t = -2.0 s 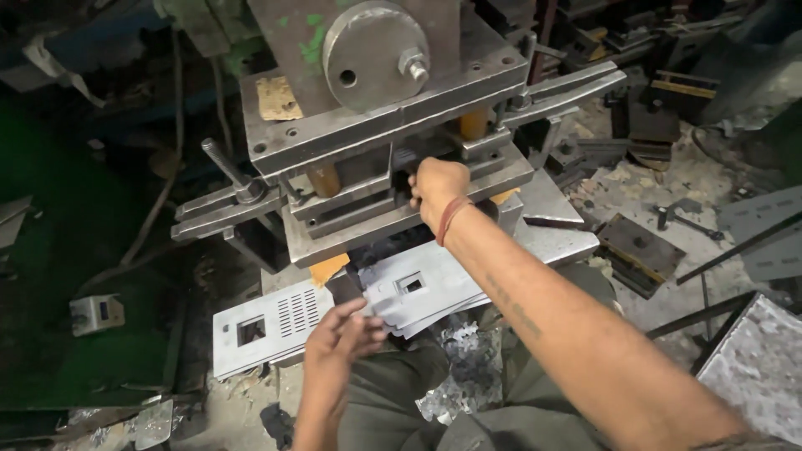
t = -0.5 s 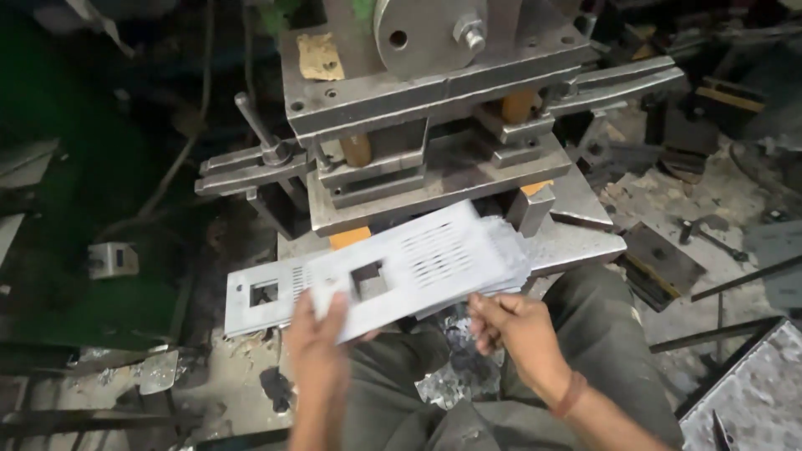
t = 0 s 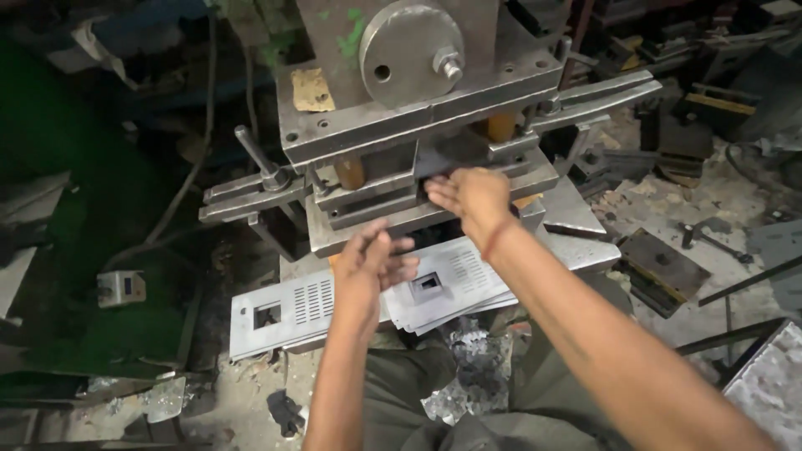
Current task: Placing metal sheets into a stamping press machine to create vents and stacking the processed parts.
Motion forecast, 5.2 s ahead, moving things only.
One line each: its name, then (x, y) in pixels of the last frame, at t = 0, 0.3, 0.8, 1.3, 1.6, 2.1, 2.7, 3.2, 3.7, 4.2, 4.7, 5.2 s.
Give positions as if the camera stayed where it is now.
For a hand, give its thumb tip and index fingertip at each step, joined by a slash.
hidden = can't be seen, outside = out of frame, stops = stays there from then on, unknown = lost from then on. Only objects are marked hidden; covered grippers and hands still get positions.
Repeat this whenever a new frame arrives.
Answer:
vented metal sheet: (439, 155) (437, 151) (433, 153) (436, 157) (460, 251) (444, 276) (444, 276) (444, 276) (444, 276) hidden hidden hidden
vented metal sheet: (291, 309) (291, 309) (291, 309) (243, 311) (230, 331) (443, 208) (438, 151) (437, 152) (435, 156) (450, 271) (443, 275) (443, 275)
vented metal sheet: hidden hidden hidden (290, 306) (290, 306) (290, 306) (290, 306) (290, 306) (290, 306) (228, 328) (440, 204) (440, 154)
left hand: (381, 234)/(384, 224) (380, 301)/(384, 282) (258, 324)/(224, 333) (179, 338)/(169, 332) (161, 392)/(159, 380) (381, 230)/(383, 225) (391, 312)/(399, 297) (250, 318)/(197, 322) (255, 322)/(235, 331) (150, 363)/(146, 364) (378, 223)/(388, 219) (372, 305)/(379, 289)
right hand: (456, 174)/(437, 177) (448, 168)/(434, 167) (448, 169)/(433, 167) (448, 171)/(435, 167) (494, 281)/(483, 287) (476, 221)/(467, 227) (444, 170)/(430, 167) (442, 169)/(429, 167) (450, 163)/(436, 167) (485, 300)/(484, 321) (472, 217)/(459, 214) (444, 168)/(432, 170)

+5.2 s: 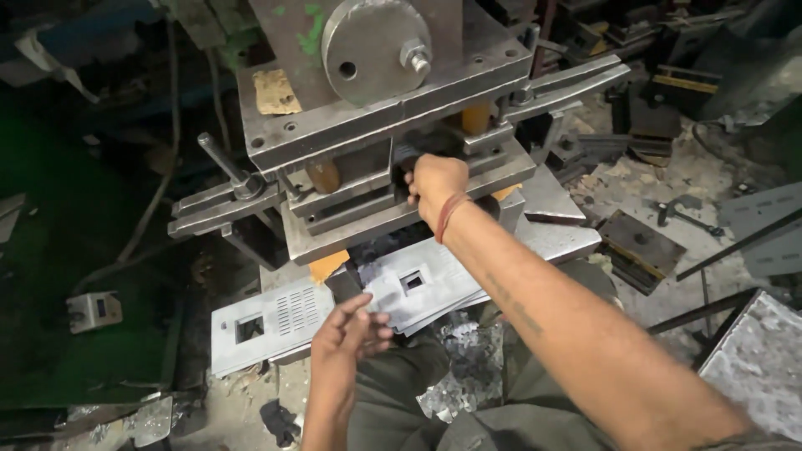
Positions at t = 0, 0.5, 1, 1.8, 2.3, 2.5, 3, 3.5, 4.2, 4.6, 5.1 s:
vented metal sheet: (419, 153) (409, 161) (406, 185) (425, 277) (425, 277) (425, 277) (425, 277) (425, 277) (425, 277) (425, 277) hidden
vented metal sheet: (273, 322) (273, 322) (273, 322) (266, 330) (225, 340) (224, 366) (421, 214) (414, 149) (408, 153) (410, 157) (448, 267)
vented metal sheet: hidden hidden hidden hidden hidden hidden (260, 328) (260, 328) (260, 328) (205, 344) (312, 320)
left hand: (361, 313)/(367, 296) (217, 331)/(177, 326) (235, 339)/(202, 343) (220, 347)/(194, 368) (183, 379)/(166, 379) (188, 430)/(186, 420) (365, 237)/(359, 234) (364, 281)/(374, 265) (210, 345)/(168, 356) (139, 381)/(146, 382) (253, 380)/(257, 373)
right hand: (423, 167)/(412, 170) (427, 175)/(411, 176) (422, 186)/(418, 211) (449, 344)/(452, 363) (390, 386)/(368, 338) (403, 350)/(387, 338) (459, 235)/(450, 242) (434, 160)/(417, 161) (422, 165)/(407, 163) (426, 167)/(409, 159) (476, 294)/(479, 317)

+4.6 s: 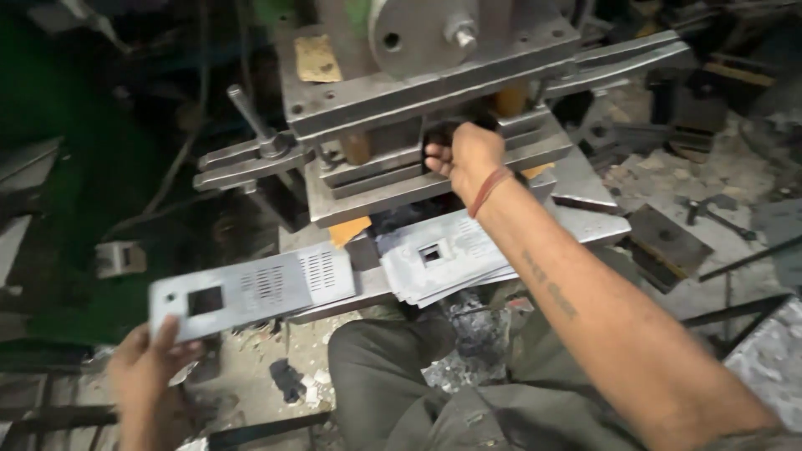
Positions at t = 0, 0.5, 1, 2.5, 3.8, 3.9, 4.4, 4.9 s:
vented metal sheet: (445, 128) (474, 244) (452, 250) (452, 250) hidden hidden hidden hidden
vented metal sheet: (232, 296) (339, 281) (451, 157) (445, 131) (453, 249) stops
vented metal sheet: (326, 273) (326, 273) (326, 273) (326, 273) (451, 152) (451, 125) (446, 121) (447, 128)
left hand: (167, 325)/(172, 327) (275, 334)/(279, 329) (377, 184)/(392, 185) (253, 299)/(239, 302) (379, 183)/(391, 184) (384, 203)/(391, 195) (344, 304)/(343, 283) (254, 298)/(239, 307)
right hand: (462, 139)/(446, 129) (501, 273)/(503, 296) (472, 162)/(466, 165) (465, 138)/(446, 140) (481, 158)/(465, 159) (466, 138)/(451, 145) (458, 140)/(437, 139) (464, 138)/(448, 143)

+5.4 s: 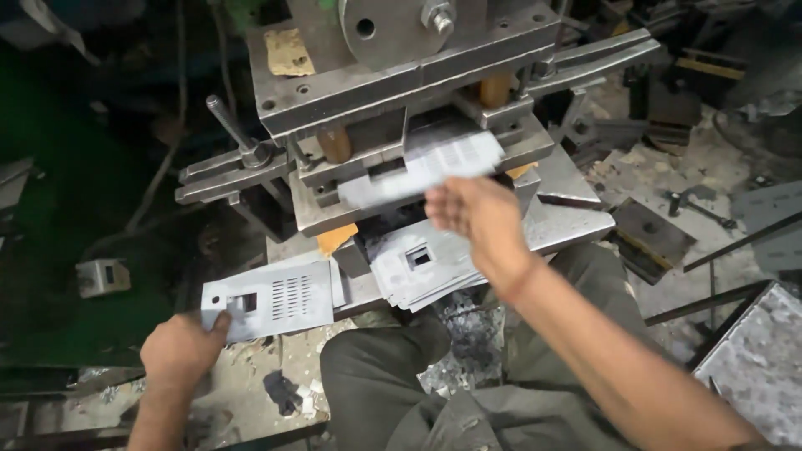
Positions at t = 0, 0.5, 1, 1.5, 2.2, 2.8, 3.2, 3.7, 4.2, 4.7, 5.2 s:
vented metal sheet: (424, 169) (436, 255) (436, 255) (436, 255) (436, 255) (436, 255) (436, 255) hidden hidden hidden hidden
vented metal sheet: (268, 302) (217, 321) (432, 166) (426, 123) (423, 126) (416, 139) (430, 137) (432, 261) stops
vented metal sheet: hidden hidden (266, 304) (266, 304) (266, 304) (266, 304) (257, 310) (320, 306) (432, 156) (435, 130) (428, 125)
left hand: (223, 319)/(197, 341) (154, 393)/(141, 378) (367, 203)/(368, 201) (373, 301)/(379, 287) (368, 334)/(373, 319) (240, 310)/(190, 309) (194, 331)/(190, 330) (249, 362)/(246, 349) (361, 210)/(371, 210) (376, 301)/(383, 284) (374, 324)/(379, 306)
right hand: (454, 180)/(441, 184) (455, 323)/(452, 330) (459, 186)/(453, 189) (443, 144)/(429, 139) (438, 143)/(422, 142) (448, 140)/(435, 146) (439, 146)/(424, 150) (464, 300)/(459, 307) (447, 169)/(446, 180) (439, 151)/(434, 147) (430, 144)/(414, 142)

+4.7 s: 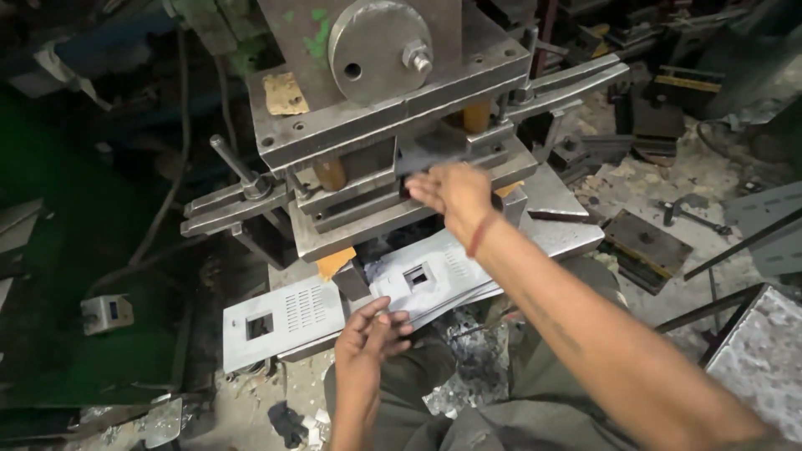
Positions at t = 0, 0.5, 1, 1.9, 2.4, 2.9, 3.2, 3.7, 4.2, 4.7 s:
vented metal sheet: (429, 153) (422, 148) (418, 153) (417, 207) (425, 281) stops
vented metal sheet: (283, 319) (283, 319) (283, 319) (198, 347) (422, 240) (429, 201) (424, 146) (420, 151) (421, 156) (421, 204)
vented metal sheet: hidden hidden hidden (279, 322) (279, 322) (279, 322) (279, 322) (279, 322) (279, 322) (174, 361)
left hand: (382, 316)/(387, 301) (380, 339)/(384, 322) (227, 350)/(217, 336) (131, 410)/(122, 407) (369, 269)/(362, 266) (373, 228)/(375, 224) (383, 268)/(380, 250) (284, 342)/(280, 328) (239, 335)/(221, 355) (106, 424)/(105, 413)
right hand: (434, 171)/(429, 168) (425, 166)/(410, 165) (428, 173)/(416, 165) (466, 231)/(452, 228) (457, 255)/(447, 269) (466, 211)/(463, 216) (434, 162)/(425, 156) (430, 166)/(414, 170) (434, 168)/(423, 164) (458, 217)/(452, 227)

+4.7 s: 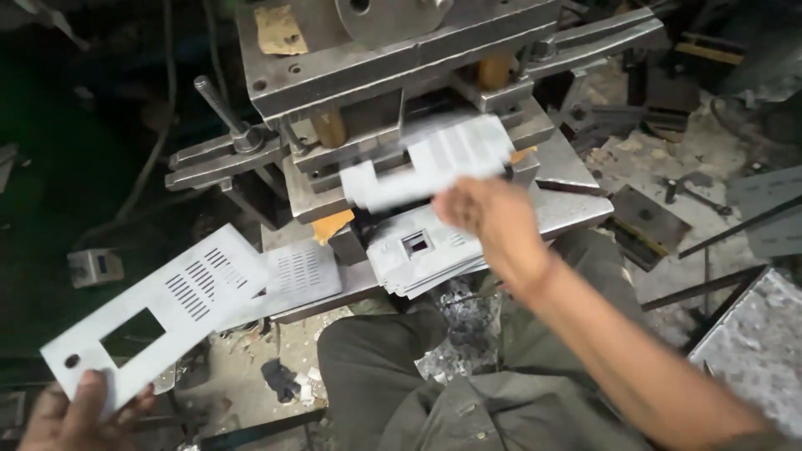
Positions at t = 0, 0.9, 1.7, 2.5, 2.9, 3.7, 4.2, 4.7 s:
vented metal sheet: (426, 165) (439, 239) (439, 239) (439, 239) hidden hidden hidden hidden
vented metal sheet: (157, 321) (433, 108) (422, 114) (438, 203) (431, 244) stops
vented metal sheet: (291, 276) (291, 276) (291, 276) (204, 326) (432, 185) (427, 107) (425, 116) (419, 149)
vented metal sheet: hidden hidden hidden (272, 282) (272, 282) (272, 282) (272, 282) (169, 321)
left hand: (88, 382)/(87, 370) (362, 212)/(370, 199) (238, 294)/(222, 312) (134, 376)/(140, 368) (369, 209)/(367, 204) (297, 297)/(296, 279) (227, 295)/(206, 313) (98, 379)/(100, 369)
right hand: (467, 182)/(460, 192) (445, 129)/(433, 120) (439, 129)/(423, 124) (476, 231)/(464, 233) (472, 205)/(462, 212) (439, 129)/(422, 128) (441, 127)/(424, 121) (457, 157)/(447, 161)

